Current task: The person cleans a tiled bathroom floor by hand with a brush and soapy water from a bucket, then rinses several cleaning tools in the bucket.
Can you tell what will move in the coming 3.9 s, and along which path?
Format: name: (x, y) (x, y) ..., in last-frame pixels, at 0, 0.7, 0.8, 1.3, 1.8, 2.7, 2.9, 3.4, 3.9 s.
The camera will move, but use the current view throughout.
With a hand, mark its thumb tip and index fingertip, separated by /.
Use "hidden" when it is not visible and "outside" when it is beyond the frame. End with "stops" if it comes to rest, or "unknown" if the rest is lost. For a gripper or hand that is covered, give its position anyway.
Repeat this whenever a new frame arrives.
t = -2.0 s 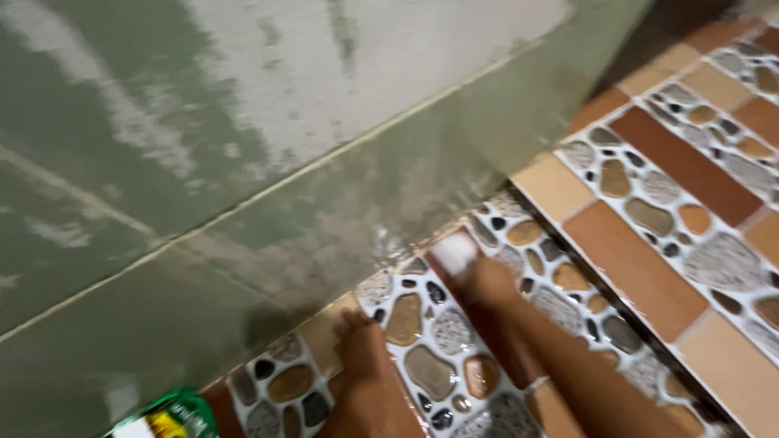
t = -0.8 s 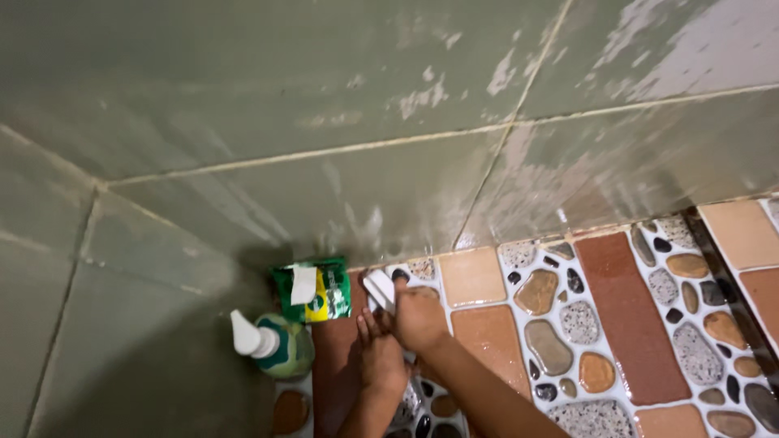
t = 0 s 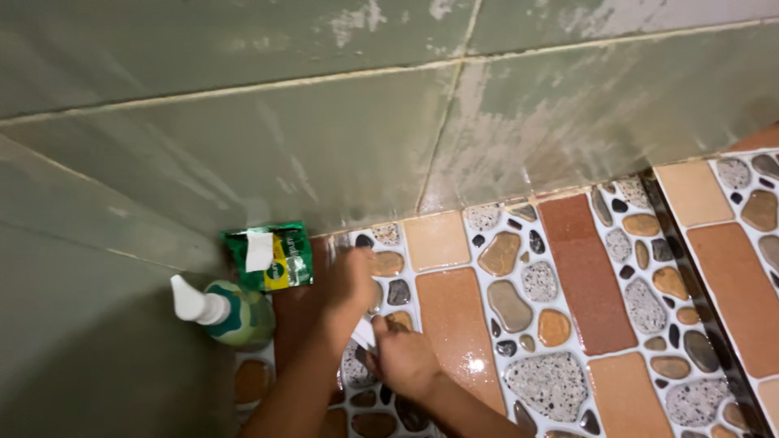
white scrub brush: (364, 333) (598, 280) (597, 279) (595, 278) (567, 332) (628, 414) (736, 428) outside outside
left hand: (364, 267)/(371, 259) (435, 320)/(439, 263) (433, 316)/(438, 264) (431, 292)/(437, 262) (478, 325)/(484, 267) (572, 395)/(590, 322) (581, 402)/(609, 338) (635, 402)/(662, 368) (660, 398)/(679, 367)
right hand: (375, 350)/(383, 313) (588, 297)/(622, 293) (587, 297)/(620, 293) (585, 298)/(617, 291) (566, 351)/(590, 331) (625, 436)/(655, 422) outside outside outside

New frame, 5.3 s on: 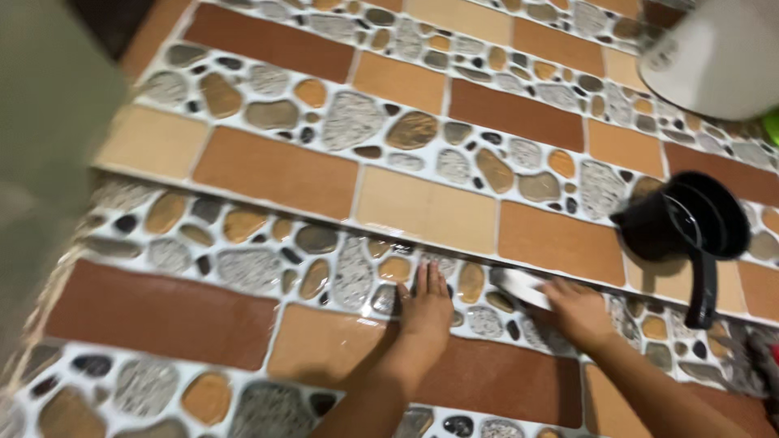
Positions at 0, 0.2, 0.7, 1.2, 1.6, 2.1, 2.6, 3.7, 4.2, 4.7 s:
white scrub brush: (523, 287) (539, 297) (618, 387) (626, 434) outside outside outside outside outside outside
left hand: (440, 302)/(440, 274) (489, 310)/(490, 280) (496, 324)/(495, 300) (513, 344)/(522, 321) (670, 427)/(671, 416) outside outside (651, 356)/(670, 373) outside outside
right hand: (535, 313)/(538, 290) (546, 324)/(552, 302) (600, 404)/(620, 424) outside outside outside outside outside outside outside

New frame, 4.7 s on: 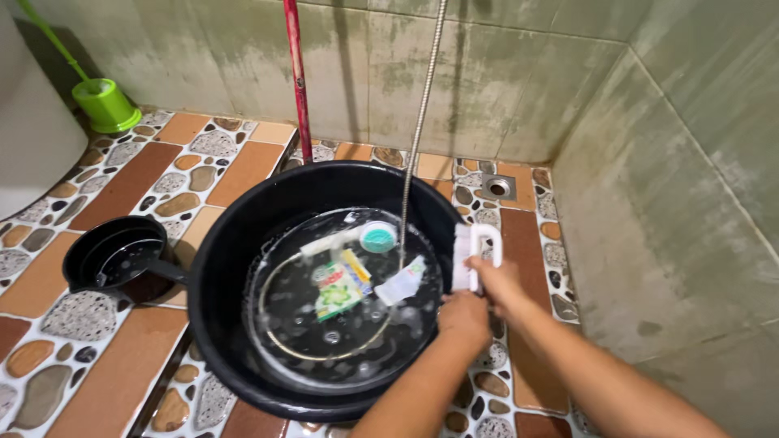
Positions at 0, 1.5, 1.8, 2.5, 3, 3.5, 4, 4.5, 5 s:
white scrub brush: (476, 257) (456, 242) (438, 279) (415, 220) (432, 194) (448, 171) (365, 144) (451, 162) (434, 166)
large black plastic basin: (331, 290) (275, 277) (270, 265) (272, 236) stops
left hand: (477, 331)/(467, 304) (431, 232)/(433, 205) (433, 224)/(429, 214) (413, 199)/(399, 179) (416, 194)/(395, 174) (393, 180)/(384, 162) (380, 171)/(369, 148) (392, 171)/(399, 150) (395, 168)/(407, 142)
right hand: (468, 262)/(469, 265) (452, 244)/(451, 251) (449, 290)/(445, 269) (432, 230)/(435, 220) (436, 270)/(429, 262) (442, 183)/(456, 181) (366, 155)/(374, 135) (443, 173)/(458, 161) (436, 175)/(443, 168)

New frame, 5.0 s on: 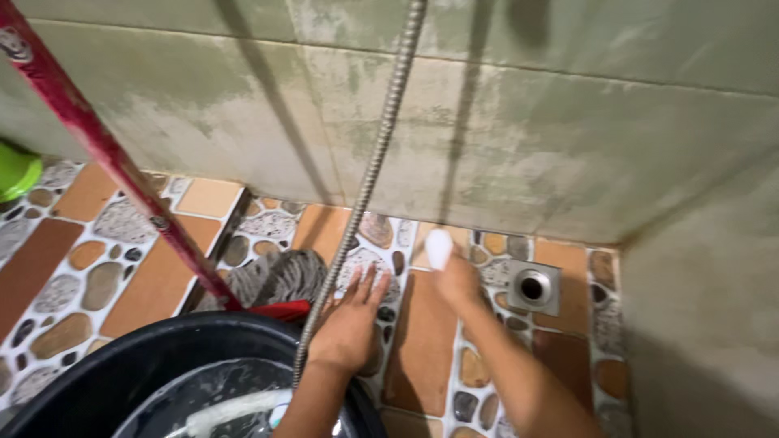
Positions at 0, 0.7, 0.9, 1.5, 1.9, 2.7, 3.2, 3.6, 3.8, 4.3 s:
white scrub brush: (438, 249) (475, 285) (515, 262) (523, 271) (574, 250) (507, 231) (529, 240) (432, 228) (484, 237) (597, 269)
left hand: (365, 324)/(385, 273) (374, 319)/(382, 276) (422, 360)/(426, 310) (449, 364)/(445, 328) (446, 378)/(452, 330) (446, 371)/(449, 333) (443, 368)/(444, 334) (446, 364)/(443, 335) (443, 361)/(440, 333) (448, 356)/(447, 327)
right hand: (440, 265)/(451, 250) (477, 313)/(493, 279) (514, 284)/(533, 263) (529, 292)/(542, 271) (558, 267)/(580, 255) (526, 241)/(518, 229) (549, 255)/(538, 240) (456, 242)/(450, 228) (501, 258)/(497, 239) (595, 279)/(599, 280)

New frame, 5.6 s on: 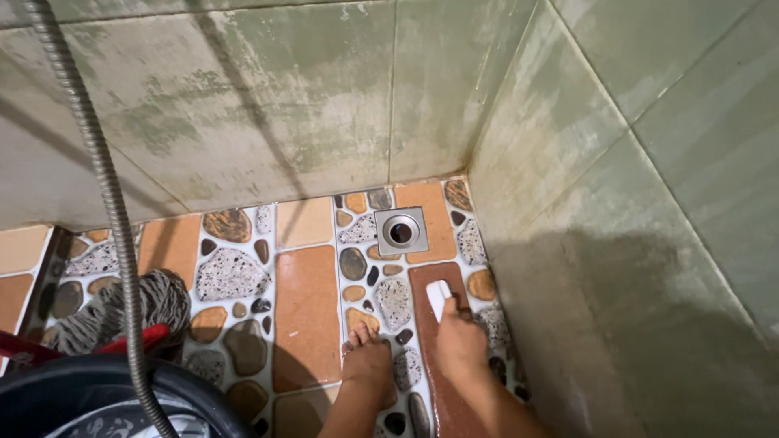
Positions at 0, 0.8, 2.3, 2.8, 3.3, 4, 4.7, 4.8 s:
white scrub brush: (441, 301) (500, 320) (492, 344) (539, 418) (537, 400) outside (483, 338) (482, 348)
left hand: (382, 389)/(376, 337) (419, 374)/(410, 332) (490, 422)/(481, 387) outside/(502, 427) outside/(517, 435) outside/(464, 411) outside/(397, 419) outside/(400, 418)
right hand: (449, 322)/(459, 299) (510, 346)/(516, 334) (510, 384)/(514, 373) outside outside outside (493, 402)/(511, 369) (492, 406)/(512, 369)

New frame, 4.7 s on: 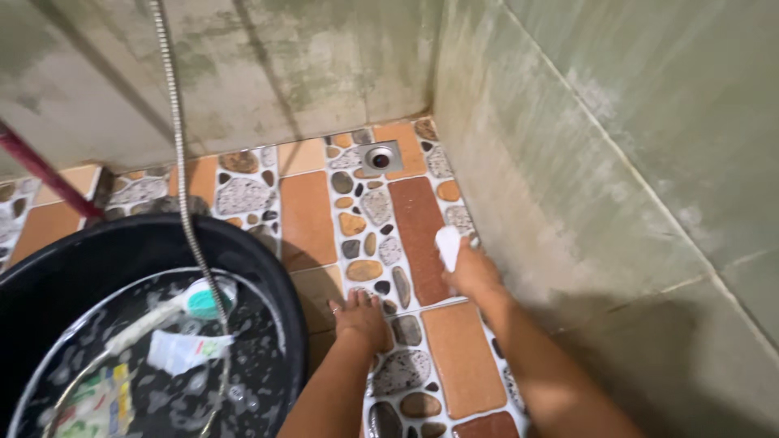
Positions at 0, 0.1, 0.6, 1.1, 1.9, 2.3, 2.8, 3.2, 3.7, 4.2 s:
white scrub brush: (449, 247) (447, 253) (458, 265) (254, 276) (146, 387) (162, 371) stops
black water dipper with handle: hidden hidden hidden outside outside outside outside outside (361, 247) (423, 325)
left hand: (377, 331)/(373, 293) (382, 331)/(375, 291) (387, 340)/(393, 287) (167, 367)/(168, 356) outside outside outside outside (346, 260)/(353, 248) (400, 300)/(395, 260)
right hand: (451, 275)/(466, 251) (449, 275)/(465, 247) (456, 296)/(476, 264) (249, 320)/(242, 281) outside/(63, 396) outside outside outside/(35, 329) (438, 270)/(431, 293) (441, 311)/(433, 321)

